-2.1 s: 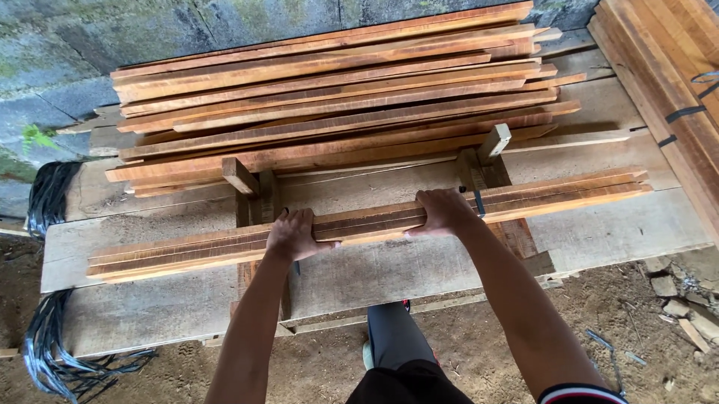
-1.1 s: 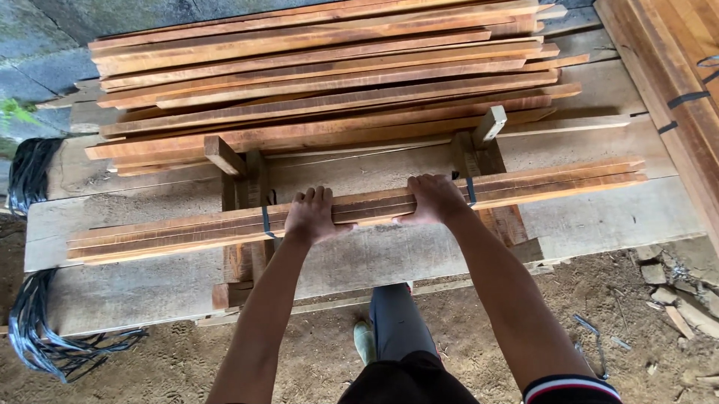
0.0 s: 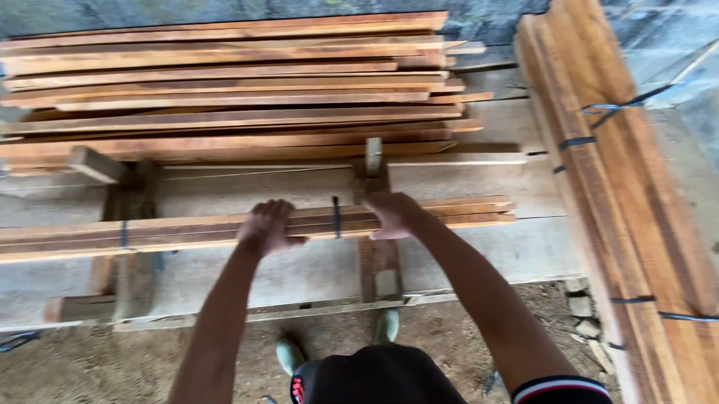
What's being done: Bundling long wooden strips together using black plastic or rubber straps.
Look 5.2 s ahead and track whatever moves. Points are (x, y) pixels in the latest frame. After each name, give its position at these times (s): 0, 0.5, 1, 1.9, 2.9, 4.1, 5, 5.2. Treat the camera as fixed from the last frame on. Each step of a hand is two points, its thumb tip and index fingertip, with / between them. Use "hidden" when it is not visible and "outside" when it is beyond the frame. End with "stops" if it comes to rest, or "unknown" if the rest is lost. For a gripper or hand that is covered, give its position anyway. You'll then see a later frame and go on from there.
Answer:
strapped bundle of wooden strips: (230, 230) (228, 226) (228, 232) (231, 230) (241, 229) (242, 230) (192, 238) (182, 241)
left hand: (302, 245)/(291, 209) (340, 238)/(328, 207) (383, 240)/(374, 209) (377, 236)/(381, 205) (216, 247)/(185, 221) (206, 250)/(194, 219) (32, 264)/(6, 234) (32, 266)/(10, 233)
right hand: (375, 238)/(369, 207) (420, 234)/(430, 206) (424, 238)/(430, 206) (414, 240)/(418, 204) (274, 248)/(296, 216) (282, 247)/(298, 216) (94, 260)/(109, 231) (94, 260)/(112, 231)

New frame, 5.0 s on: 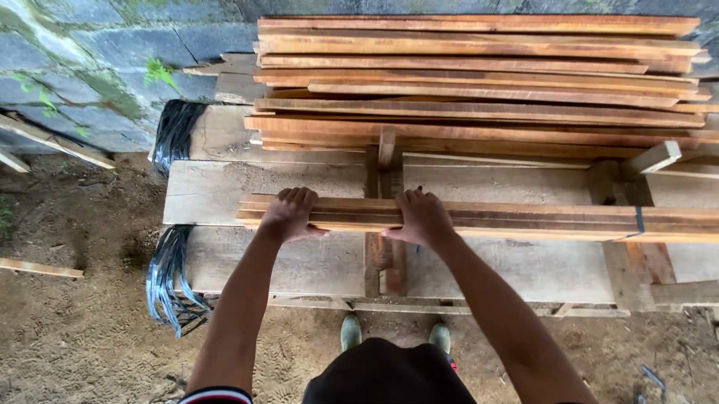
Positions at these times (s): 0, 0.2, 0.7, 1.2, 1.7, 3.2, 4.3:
left hand: (323, 231)/(313, 201) (321, 233)/(312, 200) (300, 199)/(296, 181) (227, 198)/(250, 180) (226, 201)/(249, 186) (335, 199)/(322, 182) (498, 240)/(495, 189)
right hand: (389, 233)/(403, 207) (390, 233)/(404, 207) (383, 230)/(404, 200) (317, 228)/(333, 196) (309, 229)/(325, 200) (365, 232)/(352, 193) (571, 241)/(585, 209)

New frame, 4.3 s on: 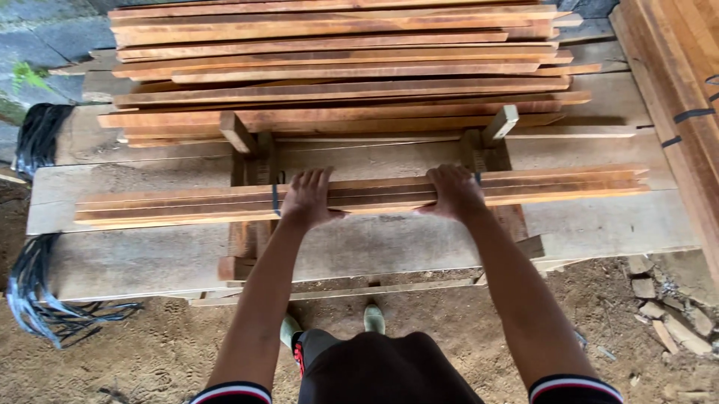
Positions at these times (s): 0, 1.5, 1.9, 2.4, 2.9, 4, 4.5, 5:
strapped bundle of wooden strips: (373, 195) (373, 193) (373, 200) (377, 199) (370, 182) (369, 179) (372, 182) (376, 189)
left hand: (342, 218)/(330, 166) (340, 216)/(322, 184) (340, 221)/(323, 189) (346, 219)/(326, 188) (335, 177)/(321, 166) (325, 184)/(334, 165) (318, 190)/(338, 165) (318, 211)/(337, 171)
right hand: (423, 211)/(430, 177) (420, 205)/(431, 175) (420, 215)/(431, 185) (418, 205)/(427, 176) (413, 172)/(423, 154) (428, 194)/(419, 158) (430, 196)/(420, 158) (435, 209)/(422, 169)

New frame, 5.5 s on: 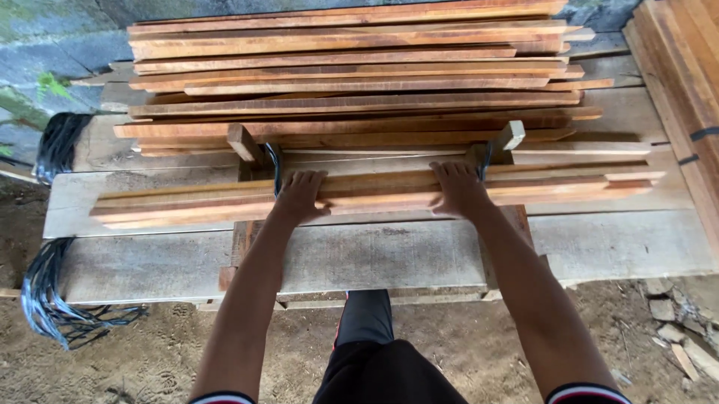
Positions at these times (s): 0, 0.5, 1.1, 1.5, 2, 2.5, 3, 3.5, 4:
left hand: (330, 210)/(324, 175) (370, 215)/(368, 175) (342, 217)/(328, 187) (341, 218)/(328, 189) (340, 219)/(328, 188) (342, 219)/(330, 189) (342, 224)/(330, 191) (353, 215)/(337, 188) (343, 195)/(340, 184)
right hand: (435, 211)/(432, 163) (375, 215)/(375, 176) (408, 213)/(414, 180) (407, 213)/(414, 180) (406, 212)/(415, 179) (408, 215)/(417, 180) (406, 222)/(416, 188) (405, 220)/(415, 184) (400, 214)/(412, 181)

